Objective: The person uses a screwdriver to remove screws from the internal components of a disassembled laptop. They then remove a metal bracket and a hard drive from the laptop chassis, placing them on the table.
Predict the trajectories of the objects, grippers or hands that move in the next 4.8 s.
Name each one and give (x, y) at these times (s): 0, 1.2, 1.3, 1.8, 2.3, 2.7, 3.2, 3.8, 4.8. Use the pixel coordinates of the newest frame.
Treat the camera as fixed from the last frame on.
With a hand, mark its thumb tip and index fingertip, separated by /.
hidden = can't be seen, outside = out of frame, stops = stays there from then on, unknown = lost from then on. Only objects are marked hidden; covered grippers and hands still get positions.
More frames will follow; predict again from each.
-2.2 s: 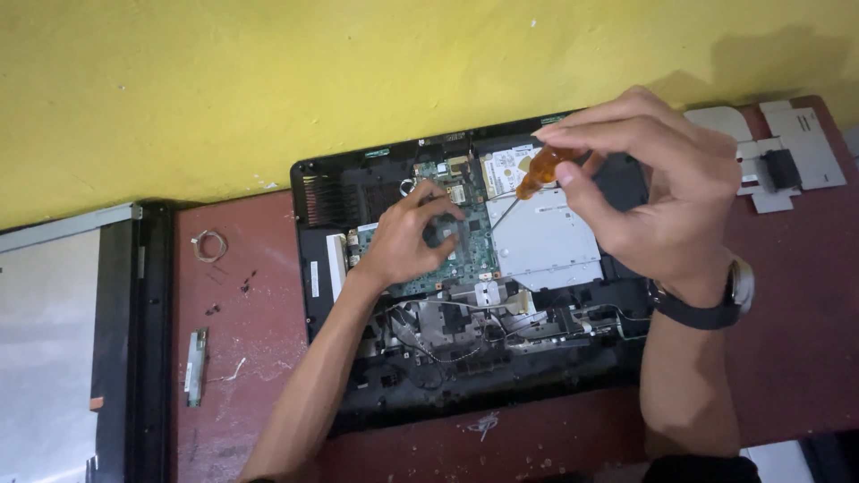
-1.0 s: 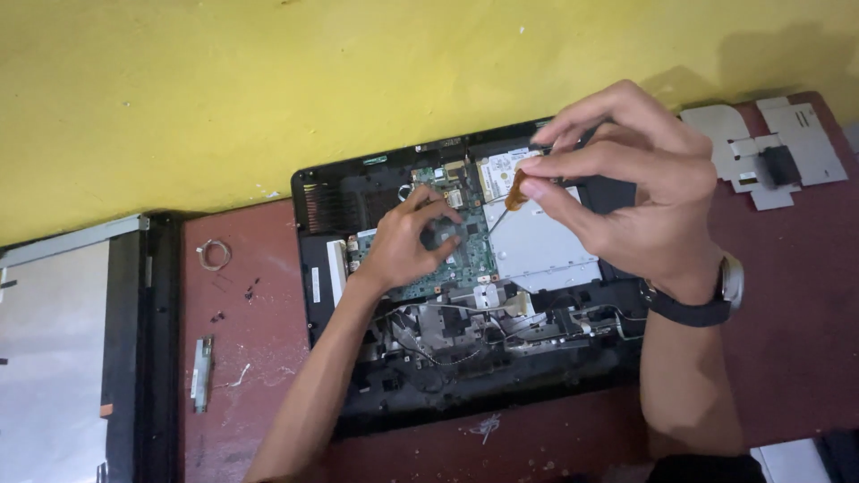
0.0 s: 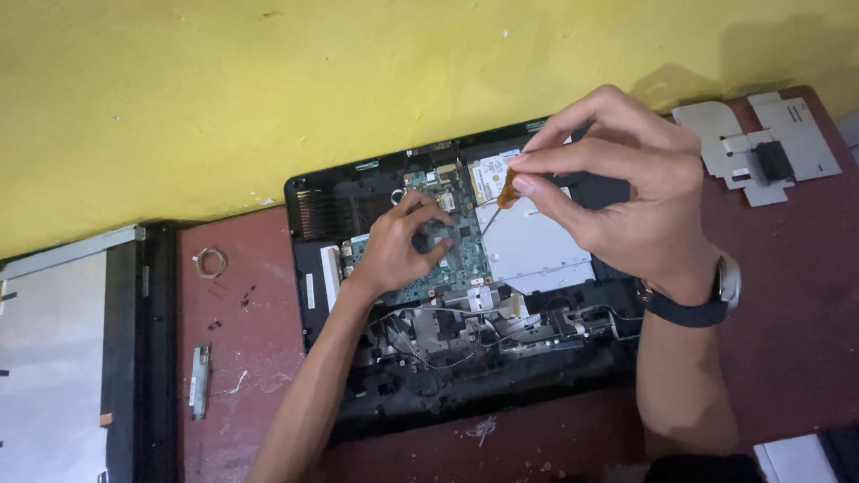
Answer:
orange-handled screwdriver: (505, 201) (501, 197) (502, 199) (505, 198) (506, 203) (507, 202) (501, 216) (507, 209) (713, 139)
left hand: (449, 240)/(451, 226) (448, 237)/(450, 223) (449, 237)/(451, 222) (450, 239)/(452, 222) (452, 237)/(454, 222) (450, 237)/(452, 222) (449, 238)/(454, 223) (470, 240)/(472, 231) (475, 246)/(473, 243)
right hand: (511, 172)/(516, 162) (514, 176)/(505, 165) (499, 183)/(503, 168) (504, 176)/(507, 159) (504, 186)/(509, 170) (503, 184)/(510, 166) (499, 212)/(513, 178) (503, 201)/(540, 156) (692, 135)/(756, 69)

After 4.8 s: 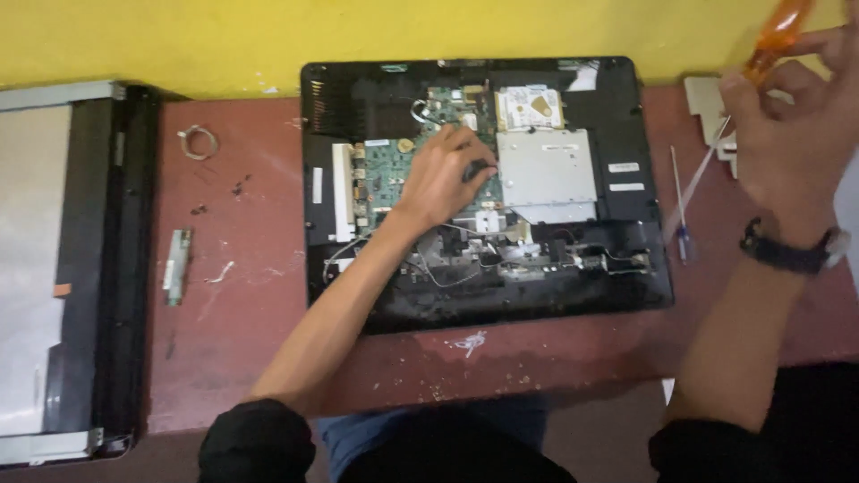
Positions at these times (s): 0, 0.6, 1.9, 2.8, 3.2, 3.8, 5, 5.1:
orange-handled screwdriver: (745, 87) (699, 161) (722, 163) stops
black computer chassis with green motherboard: (481, 199) (481, 199) (481, 199) (488, 183) (481, 180) (486, 185) (475, 187) (476, 187)
left hand: (491, 168)/(491, 164) (486, 161)/(483, 158) (478, 159)/(492, 151) (491, 168)/(486, 168) (487, 164)/(481, 168) (493, 168)/(488, 173) (489, 177)/(480, 180) (486, 177)/(479, 180)
right hand: (733, 76)/(821, 7) (684, 166)/(695, 133) (637, 167)/(649, 144) (623, 139)/(651, 99) (622, 134)/(644, 99) (625, 136)/(651, 97) (613, 142)/(637, 97) (610, 142)/(631, 102)

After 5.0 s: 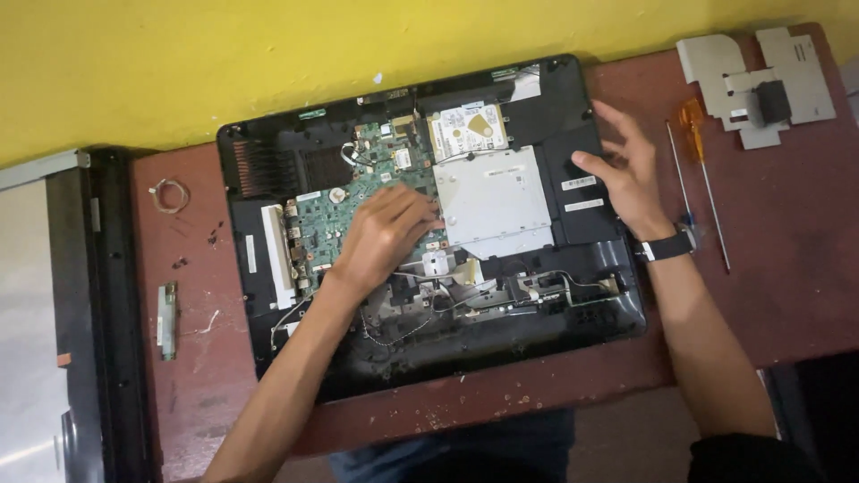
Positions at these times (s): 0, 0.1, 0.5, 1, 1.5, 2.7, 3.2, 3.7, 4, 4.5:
silver optical drive: (493, 201) (493, 201) (493, 201) (493, 201) (493, 201) (506, 198) (514, 200) (534, 194) (556, 188) (570, 181)
left hand: (440, 219)/(430, 224) (438, 218)/(429, 223) (439, 218)/(430, 225) (443, 214)/(434, 219) (450, 214)/(441, 213) (454, 232)/(444, 230) (466, 238)/(463, 233) (489, 238)/(483, 233) (518, 253)/(506, 245) (518, 254)/(502, 251)
right hand: (576, 156)/(598, 102) (573, 156)/(592, 107) (571, 160)/(590, 106) (570, 159)/(588, 109) (575, 154)/(587, 106) (568, 154)/(585, 104) (569, 152)/(590, 112) (600, 125)/(592, 103) (607, 130)/(605, 97) (612, 146)/(627, 91)

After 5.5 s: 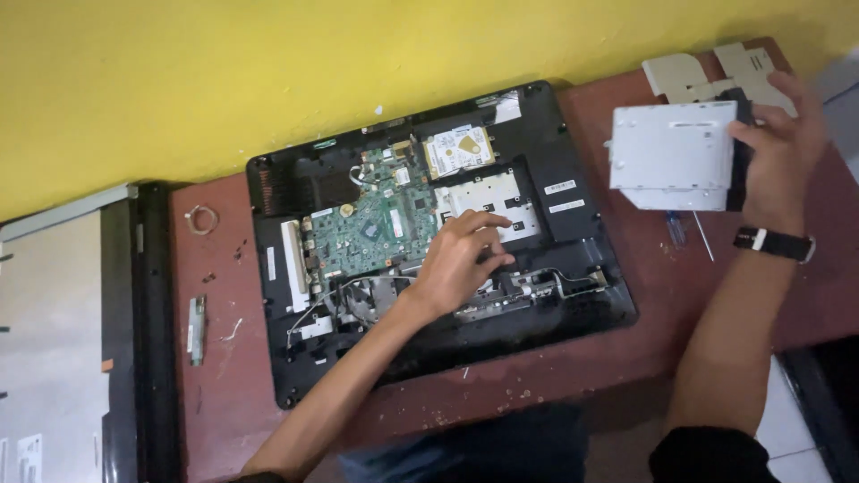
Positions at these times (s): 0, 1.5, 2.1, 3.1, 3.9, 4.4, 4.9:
silver optical drive: (678, 156) (532, 364) (804, 184) (780, 182) stops
left hand: (512, 259)/(499, 261) (488, 352)/(473, 358) (495, 341)/(494, 326) (502, 332)/(497, 311) (502, 336)/(496, 311) (515, 354)/(517, 332) (515, 348)/(516, 333)
right hand: (729, 132)/(768, 82) (549, 437)/(516, 321) (742, 217)/(850, 168) (655, 277)/(674, 245) (597, 257)/(600, 260) (810, 188)/(809, 184) (812, 186)/(824, 166)

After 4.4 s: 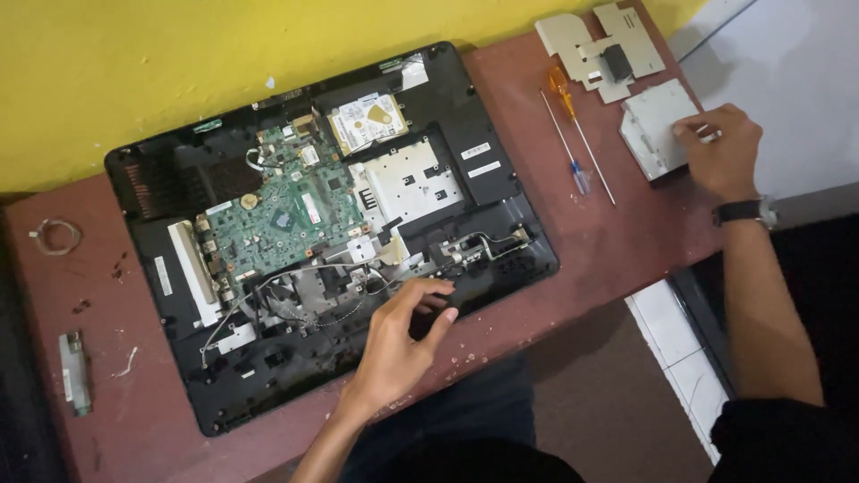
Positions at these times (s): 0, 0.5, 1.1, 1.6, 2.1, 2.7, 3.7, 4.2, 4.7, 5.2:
orange-handled screwdriver: (574, 119) (574, 119) (574, 119) (574, 119) (574, 119) (574, 119) (592, 47) outside outside outside
black computer chassis with green motherboard: (336, 232) (336, 232) (336, 232) (332, 244) (331, 249) (348, 218) stops
left hand: (453, 314)/(452, 293) (452, 308)/(451, 294) (280, 267)/(268, 236) (297, 268)/(294, 233) (172, 254)/(93, 218) (333, 213)/(332, 161) (324, 219)/(309, 199) (316, 218)/(302, 178) (367, 150)/(364, 120) (405, 101)/(410, 89)
right hand: (677, 127)/(676, 123) (679, 124)/(686, 106) (522, 136)/(534, 91) (441, 169)/(454, 117) (444, 170)/(449, 121) (502, 89)/(506, 68) (566, 12)/(577, 41) outside outside outside

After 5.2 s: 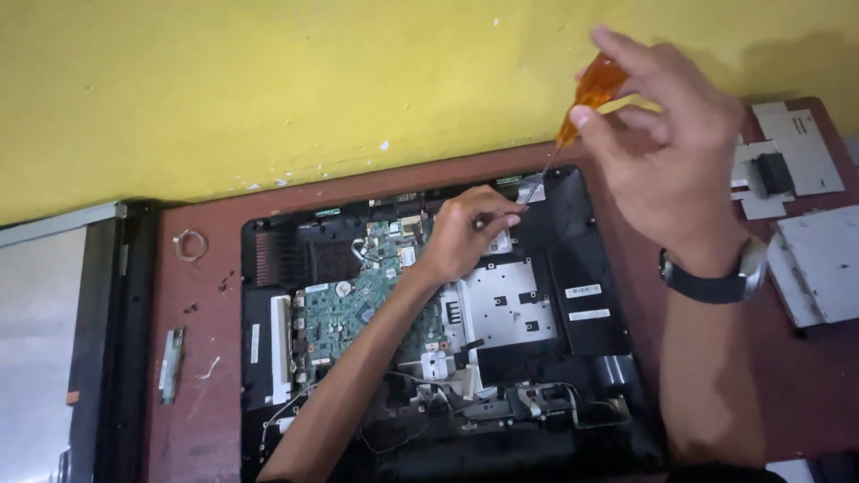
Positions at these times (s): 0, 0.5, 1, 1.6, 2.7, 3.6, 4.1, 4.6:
orange-handled screwdriver: (561, 140) (540, 151) (544, 153) (546, 165) (535, 173) (544, 170) (542, 171) (551, 164)
left hand: (517, 222)/(525, 211) (509, 218)/(516, 213) (508, 219)/(517, 212) (499, 217)/(519, 213) (497, 222)/(521, 209) (494, 228)/(519, 209) (500, 224)/(519, 214) (501, 225)/(521, 210)
right hand: (579, 101)/(597, 35) (555, 108)/(568, 56) (547, 111)/(559, 63) (541, 111)/(558, 88) (541, 121)/(548, 93) (560, 105)/(563, 92) (545, 121)/(543, 110) (544, 113)/(550, 86)

